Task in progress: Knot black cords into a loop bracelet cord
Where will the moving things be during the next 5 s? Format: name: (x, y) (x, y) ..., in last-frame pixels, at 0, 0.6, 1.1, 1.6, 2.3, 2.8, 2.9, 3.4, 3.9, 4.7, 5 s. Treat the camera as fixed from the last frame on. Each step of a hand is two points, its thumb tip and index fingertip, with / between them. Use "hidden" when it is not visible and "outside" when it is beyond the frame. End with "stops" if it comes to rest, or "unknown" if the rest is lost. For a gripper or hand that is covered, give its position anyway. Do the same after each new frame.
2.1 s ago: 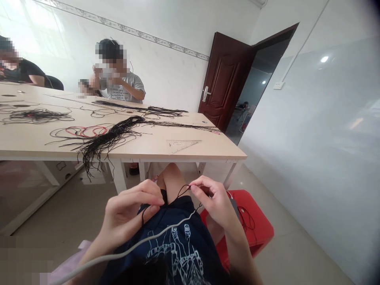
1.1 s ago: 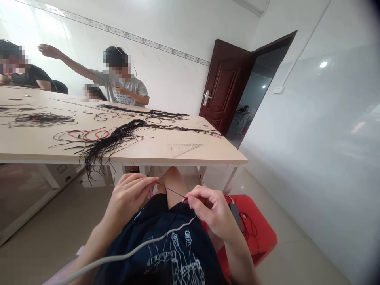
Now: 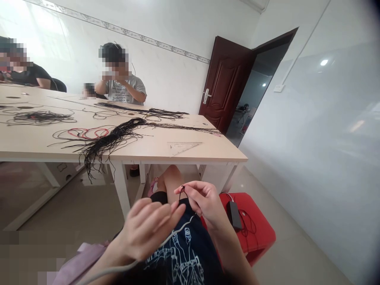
black cord: (183, 192) (180, 196) (184, 191) (175, 194) (175, 197) (176, 197) (174, 200) (181, 195) (186, 197) (182, 205) (180, 196)
left hand: (169, 206)/(179, 207) (172, 212)/(186, 209) (184, 213)/(186, 219) (168, 200)/(174, 189) (175, 197)/(173, 189) (175, 197)/(172, 189) (172, 193)/(170, 187) (156, 176)/(156, 178) (145, 192)/(140, 193) (154, 210)/(175, 196) (174, 188)/(184, 178)
right hand: (185, 185)/(178, 193) (182, 188)/(173, 194) (188, 180)/(182, 187) (181, 193)/(176, 196) (176, 200)/(170, 205) (176, 201)/(172, 206) (177, 203)/(172, 207) (190, 205)/(187, 209) (192, 198)/(188, 202) (186, 208)/(185, 211) (187, 211)/(187, 214)

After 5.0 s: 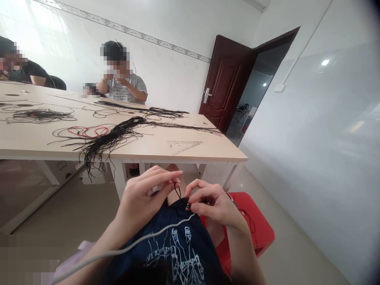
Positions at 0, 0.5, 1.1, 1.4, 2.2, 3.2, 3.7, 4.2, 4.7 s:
black cord: (180, 195) (181, 196) (185, 190) (184, 191) (190, 183) (181, 174) (178, 180) (174, 180) (174, 180)
left hand: (175, 186)/(185, 176) (185, 190)/(184, 176) (186, 193)/(187, 198) (188, 196)/(184, 201) (175, 201)/(182, 206) (178, 181)/(180, 188) (183, 187)/(185, 185) (181, 189)/(180, 184) (180, 187)/(180, 185)
right hand: (188, 210)/(188, 212) (186, 203)/(184, 205) (188, 195)/(186, 195) (187, 196)/(184, 197) (204, 170)/(199, 171) (189, 173)/(185, 174) (183, 176)/(180, 178) (178, 176)/(177, 179) (179, 177)/(178, 180)

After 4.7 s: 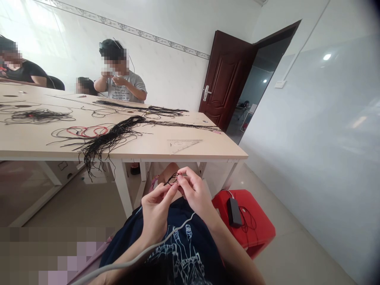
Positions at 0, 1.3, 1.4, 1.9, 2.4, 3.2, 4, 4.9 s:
black cord: (173, 179) (186, 185) (185, 186) (173, 178) (175, 173) (183, 176) (183, 184) (186, 183)
left hand: (179, 186)/(179, 184) (168, 182)/(170, 186) (165, 180)/(167, 183) (136, 146)/(137, 150) (151, 140)/(152, 142) (182, 185)/(184, 188) (176, 183)/(173, 180) (180, 184)/(182, 186)
right hand: (178, 175)/(177, 179) (192, 181)/(190, 188) (190, 184)/(188, 191) (188, 190)/(184, 196) (186, 190)/(182, 195) (185, 176)/(181, 178) (185, 177)/(180, 180) (187, 181)/(180, 183)

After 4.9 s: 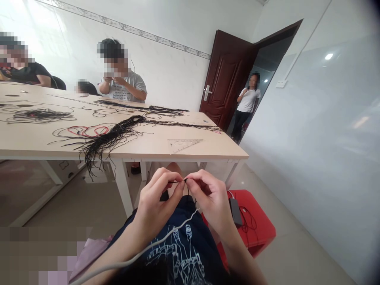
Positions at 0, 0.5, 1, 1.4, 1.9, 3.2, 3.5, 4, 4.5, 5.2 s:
black cord: (186, 183) (186, 183) (187, 184) (187, 184) (188, 185) (186, 191) (184, 189) (184, 189) (183, 187) (188, 190)
right hand: (188, 181)/(180, 183) (190, 183)/(182, 186) (189, 185)/(184, 188) (188, 187)/(184, 189) (190, 188)/(184, 190) (187, 191)/(181, 189) (188, 190)/(180, 192) (185, 190)/(182, 194) (188, 189)/(181, 192) (190, 191)/(183, 196)

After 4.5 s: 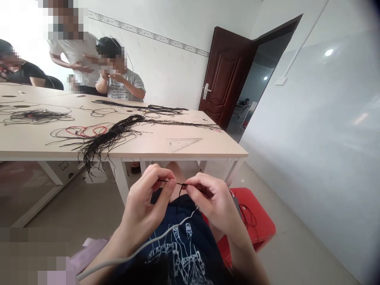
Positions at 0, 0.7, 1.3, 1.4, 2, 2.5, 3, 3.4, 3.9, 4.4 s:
black cord: (181, 186) (186, 189) (192, 166) (193, 158) (180, 161) (192, 151) (183, 153) (176, 159) (172, 161) (188, 159)
left hand: (172, 181)/(175, 184) (180, 186)/(183, 188) (158, 173)/(157, 175) (131, 171)/(126, 175) (186, 151)/(183, 154) (188, 152)/(182, 155) (155, 149)/(150, 149) (138, 159)/(136, 162) (161, 154)/(157, 151) (180, 146)/(174, 136)
right hand: (186, 188)/(179, 191) (188, 190)/(181, 195) (196, 163)/(194, 171) (200, 154)/(198, 162) (178, 147)/(178, 156) (196, 148)/(195, 154) unknown

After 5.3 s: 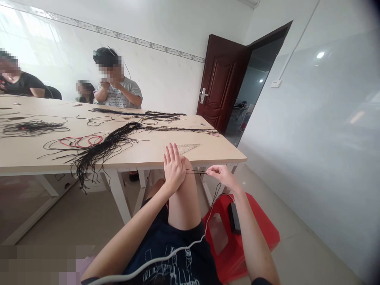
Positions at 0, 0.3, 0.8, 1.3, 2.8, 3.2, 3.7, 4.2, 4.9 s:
black cord: (199, 172) (201, 175) (202, 175) (169, 169) (191, 166) (206, 170) (211, 172) (210, 174) (210, 184)
left hand: (183, 157)/(175, 143) (189, 167)/(184, 151) (188, 172)/(186, 157) (165, 167)/(166, 165) (180, 157)/(172, 145) (181, 158)/(175, 145) unknown
right hand: (207, 171)/(206, 176) (208, 173)/(207, 177) (208, 173)/(207, 178) (169, 161)/(171, 166) (192, 163)/(193, 168) (221, 167)/(222, 172) (230, 171)/(231, 176) (229, 172)/(231, 177) (230, 175)/(231, 181)

